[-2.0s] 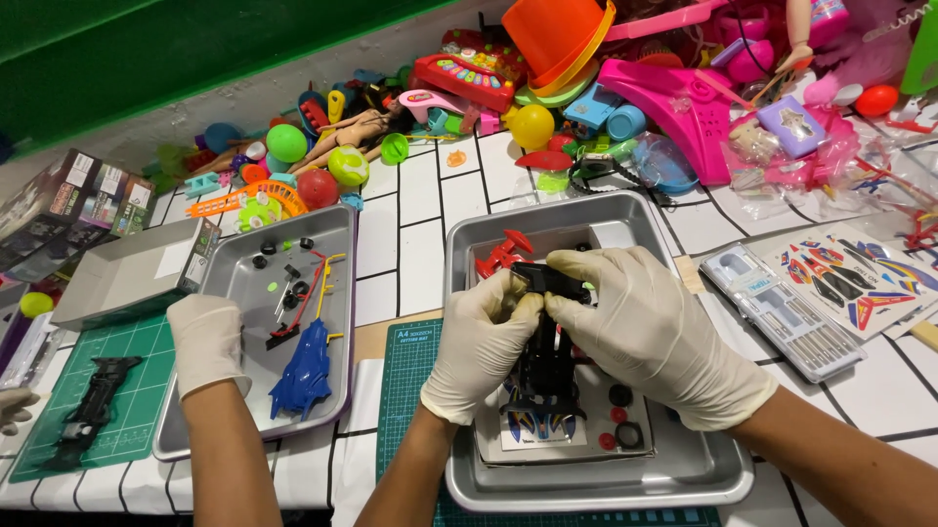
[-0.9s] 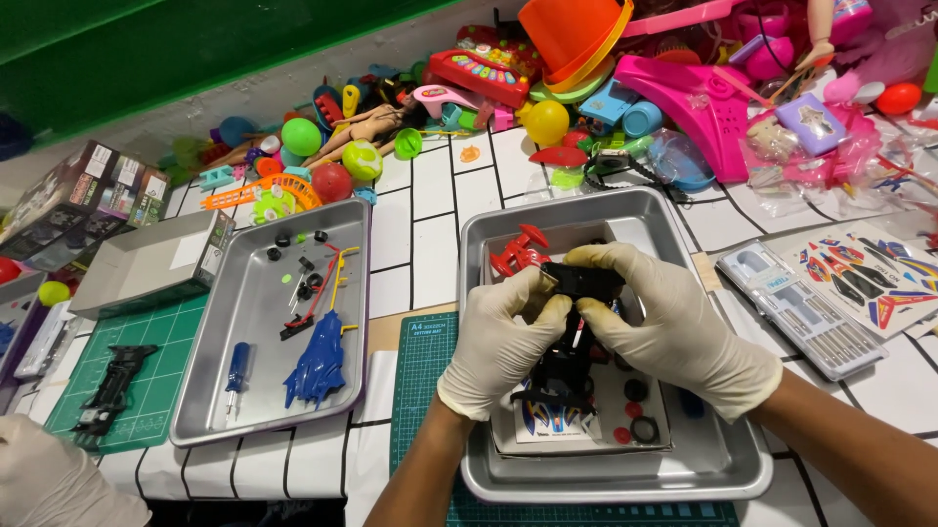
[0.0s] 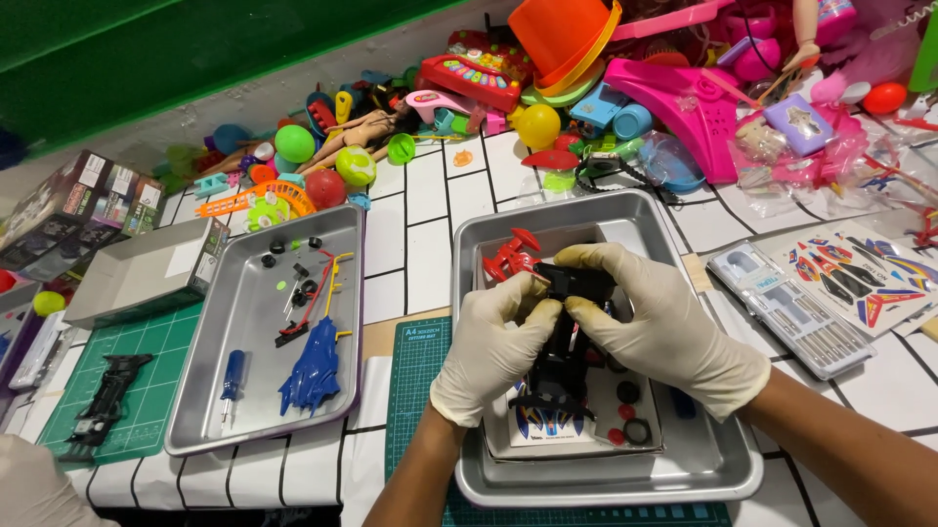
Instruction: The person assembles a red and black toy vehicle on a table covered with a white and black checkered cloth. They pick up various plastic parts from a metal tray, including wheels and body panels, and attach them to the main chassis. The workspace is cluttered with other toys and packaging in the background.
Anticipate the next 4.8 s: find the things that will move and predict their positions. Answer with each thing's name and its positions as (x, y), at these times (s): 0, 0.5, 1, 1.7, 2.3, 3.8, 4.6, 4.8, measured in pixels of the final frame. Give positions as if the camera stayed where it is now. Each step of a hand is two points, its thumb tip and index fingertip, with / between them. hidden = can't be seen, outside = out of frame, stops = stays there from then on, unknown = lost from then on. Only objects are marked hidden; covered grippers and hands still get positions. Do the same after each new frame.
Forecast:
black toy car chassis: (561, 340) (557, 341) (557, 333) (518, 297) (503, 286) (499, 284) (511, 289) (515, 295)
left hand: (567, 300)/(567, 307) (549, 309)/(559, 309) (546, 304)/(552, 305) (489, 264)/(498, 264) (471, 257)/(479, 253) (474, 257)/(482, 256) (486, 262)/(495, 261) (495, 267)/(502, 264)
right hand: (566, 297)/(563, 247) (561, 303)/(559, 251) (567, 292)/(567, 245) (601, 295)/(599, 281) (602, 293)/(604, 285) (589, 293)/(573, 283) (585, 303)/(572, 272) (586, 295)/(579, 274)

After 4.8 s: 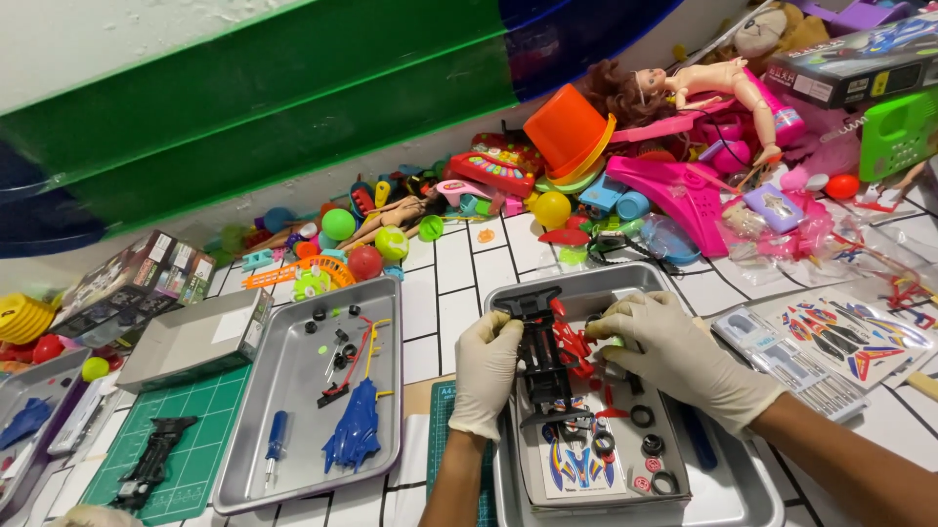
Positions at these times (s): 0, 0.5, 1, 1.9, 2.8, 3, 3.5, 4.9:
black toy car chassis: (541, 354) (535, 353) (537, 348) (502, 333) (483, 325) (493, 331) (517, 347) (571, 381)
red toy car body shell: (572, 344) (572, 344) (605, 320) (582, 347) (584, 318) (585, 318) (561, 308) (542, 311)
left hand: (522, 329)/(528, 327) (514, 327)/(521, 322) (511, 320)/(517, 314) (473, 314)/(473, 308) (449, 307)/(458, 311) (462, 308)/(465, 321) (501, 316)/(503, 318) (558, 342)/(559, 338)
right hand: (603, 354)/(596, 335) (601, 357)/(591, 346) (612, 321)/(617, 281) (606, 343)/(590, 308) (620, 319)/(624, 307) (616, 318)/(621, 306) (590, 308)/(595, 291) (564, 339)/(554, 286)

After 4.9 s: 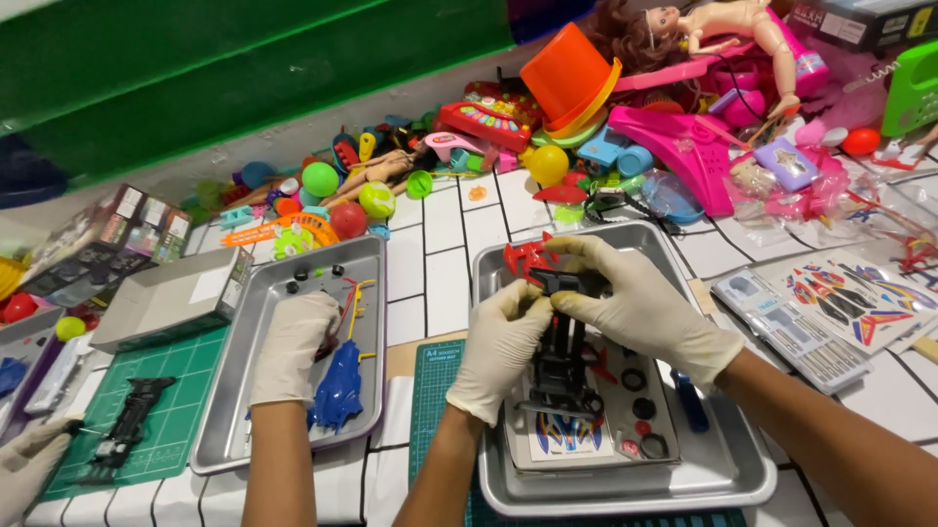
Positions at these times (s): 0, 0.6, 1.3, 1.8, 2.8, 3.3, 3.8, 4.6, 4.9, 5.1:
black toy car chassis: (560, 346) (554, 344) (503, 302) (506, 310) (499, 309) (549, 326) (563, 341) stops
left hand: (548, 305)/(550, 301) (542, 309)/(548, 309) (480, 276)/(480, 274) (483, 282)/(487, 283) (478, 275)/(476, 296) (538, 292)/(538, 291) (550, 307)/(553, 309) (544, 309)/(550, 310) (553, 301)/(558, 303) (555, 305)/(560, 303)
right hand: (554, 302)/(546, 245) (553, 306)/(537, 262) (565, 281)/(567, 235) (601, 381)/(595, 363) (584, 321)/(586, 317) (565, 302)/(570, 228) (560, 302)/(559, 246) (561, 299)/(560, 263) stops

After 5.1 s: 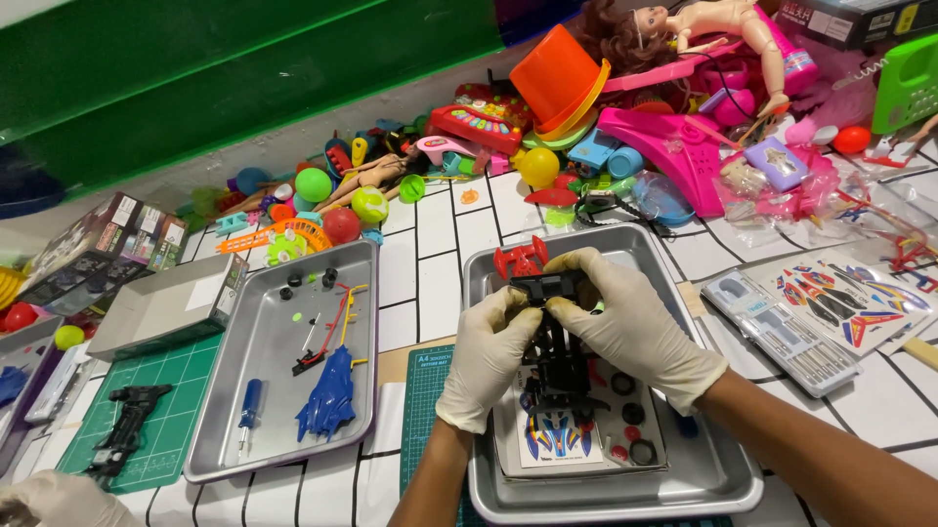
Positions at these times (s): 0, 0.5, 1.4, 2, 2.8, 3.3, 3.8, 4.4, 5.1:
black toy car chassis: (555, 343) (556, 348) (557, 343) (554, 348) (554, 348) (555, 348) (554, 347) (541, 332) (495, 299)
left hand: (544, 309)/(548, 308) (533, 315)/(543, 311) (537, 316)/(547, 309) (530, 313)/(541, 313) (529, 316)/(538, 315) (532, 316)/(541, 314) (545, 314)/(550, 307) (527, 297)/(532, 290) (468, 276)/(469, 267)
right hand: (553, 299)/(551, 262) (549, 302)/(548, 267) (550, 299)/(549, 259) (548, 303)/(545, 265) (548, 306)/(546, 267) (549, 305)/(546, 266) (550, 303)/(549, 266) (548, 284)/(556, 245) (576, 332)/(559, 324)

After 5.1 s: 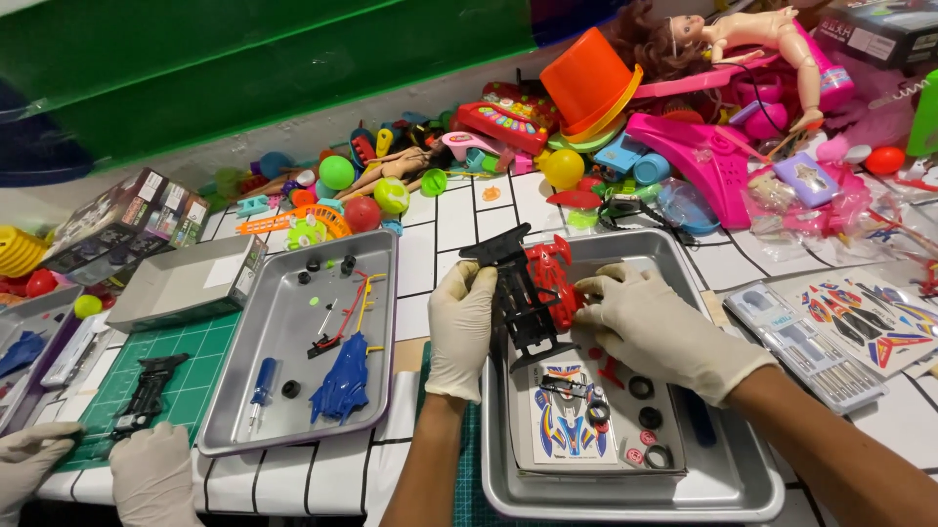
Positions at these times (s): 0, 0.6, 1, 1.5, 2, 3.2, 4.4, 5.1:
black toy car chassis: (519, 296) (502, 290) (503, 293) (511, 293) (514, 292) (501, 286) (525, 289) (522, 284)
red three-pronged plastic part: (610, 370) (610, 370) (610, 370) (610, 370) (610, 370) (610, 370) hidden (609, 395)
left hand: (493, 270)/(495, 262) (474, 271)/(473, 266) (482, 267)/(483, 266) (487, 270)/(487, 270) (486, 269)/(485, 263) (469, 266)/(477, 275) (500, 275)/(503, 275) (497, 276)/(498, 282)
right hand: (599, 334)/(581, 325) (589, 312)/(581, 295) (598, 310)/(599, 300) (602, 340)/(597, 332) (600, 355)/(593, 350) (621, 303)/(595, 313) (605, 381)/(617, 385) (648, 423)/(618, 426)

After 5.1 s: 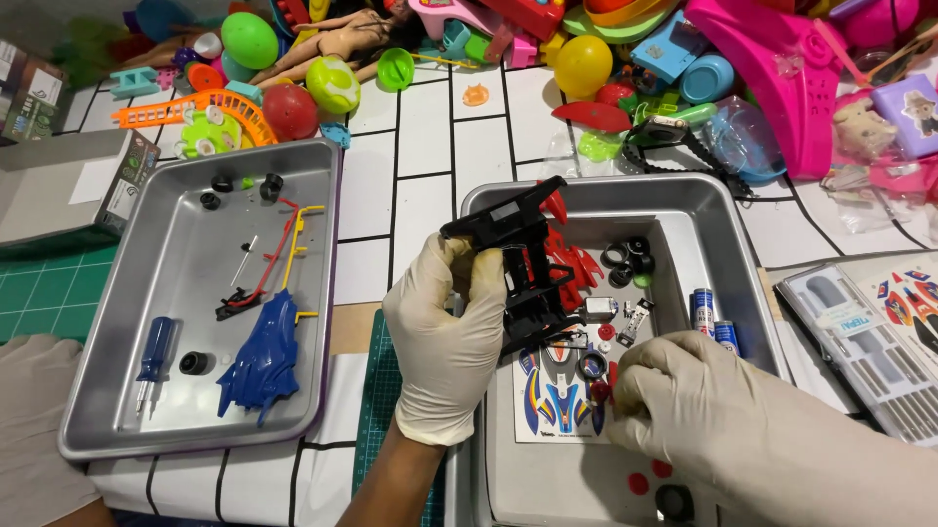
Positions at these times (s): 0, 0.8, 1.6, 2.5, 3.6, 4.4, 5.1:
black toy car chassis: (523, 266) (522, 266) (490, 255) (526, 278) (569, 333) (576, 337) (569, 323)
red three-pronged plastic part: (608, 385) (629, 400) stops
black rubber tire: (673, 502) (631, 426) (630, 477) stops
left hand: (485, 251)/(485, 260) (486, 254)/(488, 253) (452, 234)/(456, 227) (488, 237)/(490, 225) (545, 270)/(542, 284) (553, 278)/(546, 300) (547, 270)/(549, 271)
right hand: (658, 433)/(620, 432) (680, 428)/(653, 435) (678, 349)/(637, 344) (637, 316)/(636, 281) (593, 274)/(598, 256) (585, 271)/(599, 264) (618, 268)/(645, 190)

